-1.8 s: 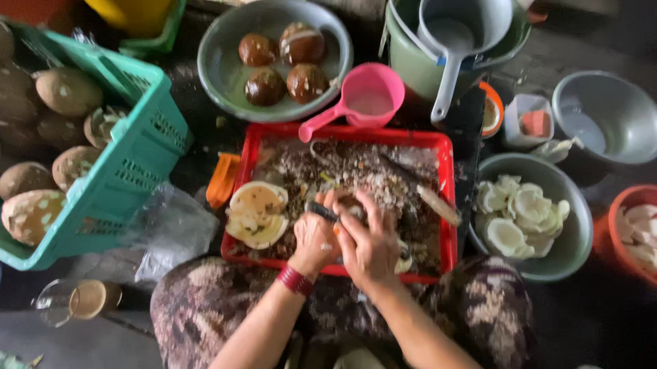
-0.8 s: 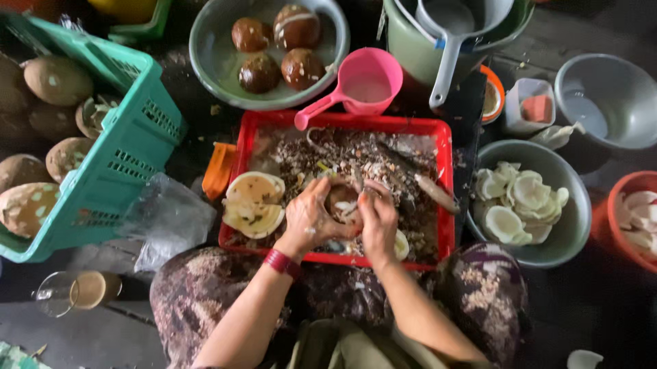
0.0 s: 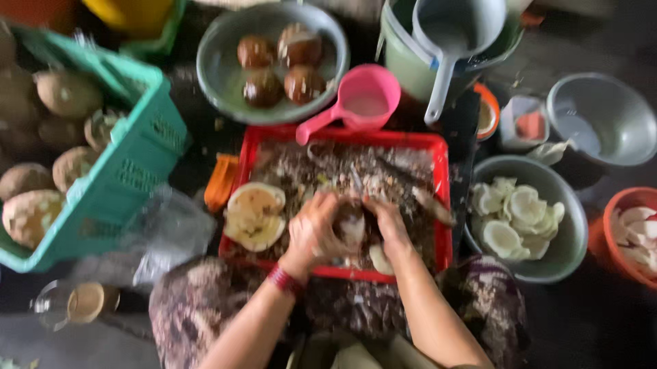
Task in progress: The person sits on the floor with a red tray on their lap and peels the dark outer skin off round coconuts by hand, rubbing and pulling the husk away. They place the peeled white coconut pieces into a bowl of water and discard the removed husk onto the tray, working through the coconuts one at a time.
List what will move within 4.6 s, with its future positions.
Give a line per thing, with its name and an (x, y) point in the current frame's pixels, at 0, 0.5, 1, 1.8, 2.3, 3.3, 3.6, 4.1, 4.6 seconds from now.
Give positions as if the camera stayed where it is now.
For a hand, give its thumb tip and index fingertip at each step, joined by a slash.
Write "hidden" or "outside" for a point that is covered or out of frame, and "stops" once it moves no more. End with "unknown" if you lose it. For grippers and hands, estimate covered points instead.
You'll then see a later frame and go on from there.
coconut with partly peeled brown skin: (348, 223) (344, 219) (347, 217) (349, 222) (343, 219) (346, 223) (341, 217) (341, 211) (342, 217)
small metal peeling knife: (358, 189) (360, 193) (359, 189) (355, 193) (357, 191) (352, 190) (340, 199) (319, 216) (359, 198)
left hand: (357, 245)/(348, 198) (355, 239)/(343, 193) (357, 235)/(346, 194) (355, 248)/(349, 193) (356, 238)/(345, 194) (350, 241)/(349, 192) (354, 245)/(341, 187) (353, 235)/(343, 192) (355, 247)/(338, 187)
right hand: (364, 203)/(357, 203) (359, 203)/(352, 199) (359, 205)/(355, 196) (366, 199)/(361, 202) (359, 207)/(352, 210) (359, 200)/(350, 207) (363, 211)/(358, 213) (346, 217)/(351, 206) (358, 208)/(354, 203)

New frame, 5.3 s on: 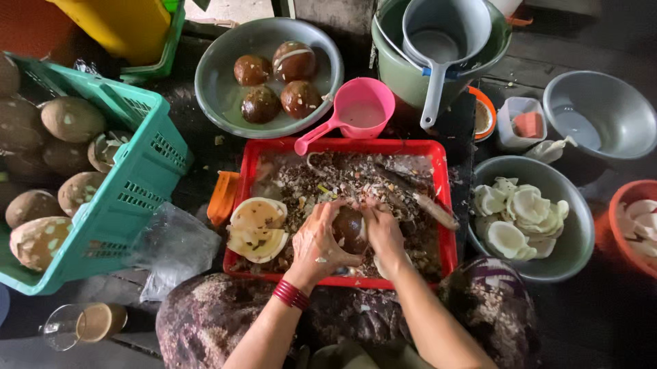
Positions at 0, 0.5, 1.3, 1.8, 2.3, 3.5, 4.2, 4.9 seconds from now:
small metal peeling knife: (361, 205) (362, 207) (355, 198) hidden hidden (326, 209) (369, 197) (359, 195)
left hand: (357, 252)/(342, 202) (360, 262)/(347, 202) (360, 260)/(346, 205) (360, 251)/(345, 203) (363, 243)/(347, 201) (356, 243)/(345, 216) (357, 255)/(337, 200) (365, 252)/(334, 199)
right hand: (356, 207)/(351, 207) (365, 207)/(360, 208) (356, 212)/(352, 208) (352, 214)/(354, 209) (368, 214)/(361, 216) (349, 219)/(349, 208) (367, 207)/(361, 210) (370, 209)/(358, 208)

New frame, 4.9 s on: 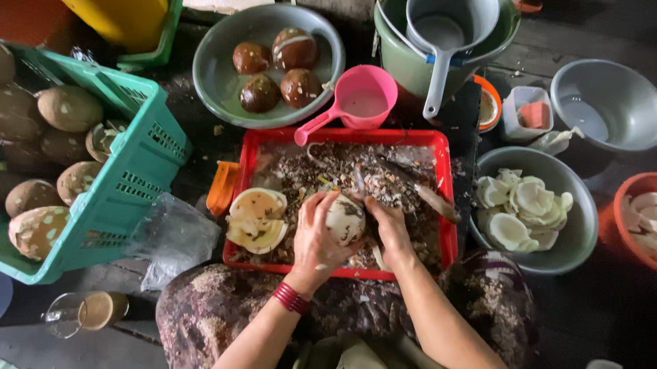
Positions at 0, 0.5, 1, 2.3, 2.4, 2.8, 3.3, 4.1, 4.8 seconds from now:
small metal peeling knife: (360, 187) (362, 184) hidden (365, 200) (360, 188) (353, 192) (329, 193) (360, 188) (358, 190)
left hand: (365, 244)/(334, 191) (360, 247)/(332, 194) (357, 237)/(347, 195) (363, 251)/(340, 189) (358, 251)/(336, 186) (363, 236)/(344, 194) (361, 233)/(348, 193) (355, 252)/(328, 199) (360, 253)/(337, 194)
right hand: (371, 201)/(359, 200) (372, 199)/(364, 204) (362, 205)/(358, 205) (374, 202)/(364, 200) (370, 201)/(361, 196) (355, 211)/(355, 207) (357, 205)/(358, 198) (372, 200)/(363, 195) (367, 207)/(359, 206)

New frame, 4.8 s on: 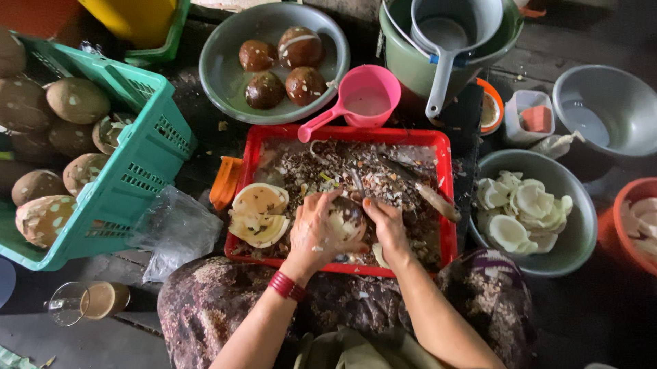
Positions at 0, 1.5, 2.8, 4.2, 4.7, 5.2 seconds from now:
small metal peeling knife: (359, 188) (357, 191) (358, 197) (364, 204) (361, 199) hidden
left hand: (360, 250)/(339, 191) (354, 241)/(349, 192) (361, 239)/(346, 193) (362, 235)/(341, 194) (356, 237)/(340, 193) (356, 227)/(338, 191)

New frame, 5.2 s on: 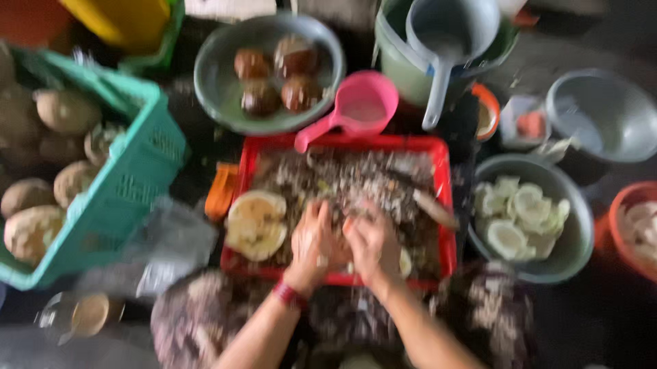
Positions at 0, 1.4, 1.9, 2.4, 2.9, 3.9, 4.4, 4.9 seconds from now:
small metal peeling knife: hidden (345, 193) (349, 201) (334, 212) (359, 194) (348, 195) (330, 200) (350, 199)
left hand: (354, 237)/(335, 200) (352, 246)/(338, 201) (354, 243)/(335, 198) (349, 241)/(330, 198) (360, 258)/(342, 209) (359, 249)/(341, 196) (359, 254)/(345, 200) (353, 253)/(342, 200)
right hand: (356, 219)/(353, 217) (350, 209)/(347, 207) (355, 212)/(347, 209) (350, 205)/(348, 203) (366, 210)/(357, 213) (354, 199)/(346, 198) (357, 209)/(355, 212) (353, 206)/(352, 201)

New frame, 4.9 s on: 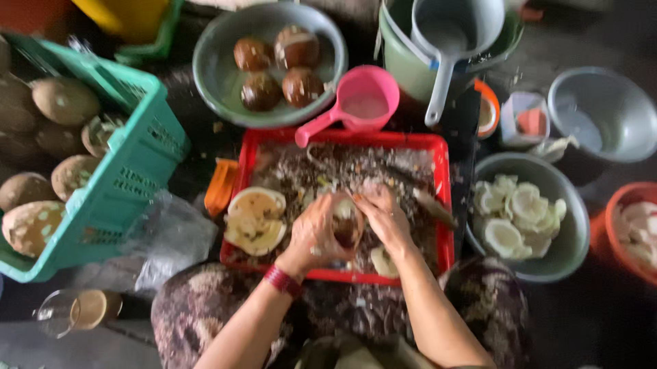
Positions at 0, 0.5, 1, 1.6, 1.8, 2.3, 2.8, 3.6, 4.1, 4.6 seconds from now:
small metal peeling knife: (350, 195) (366, 188) (365, 193) (365, 193) (368, 185) (369, 182) (355, 190) (332, 202) (342, 187) (336, 196)
left hand: (353, 249)/(342, 196) (357, 248)/(328, 202) (353, 246)/(331, 194) (362, 253)/(318, 203) (359, 248)/(319, 198) (357, 248)/(326, 195) (353, 240)/(340, 188) (351, 232)/(345, 194) (354, 245)/(340, 198) (357, 239)/(338, 195)
right hand: (353, 202)/(352, 197) (374, 201)/(365, 205) (358, 203)/(353, 203) (374, 205)/(367, 200) (373, 201)/(366, 198) (373, 203)/(366, 195) (355, 213)/(352, 204) (358, 208)/(356, 208) (355, 202)/(352, 208) (359, 202)/(353, 199)

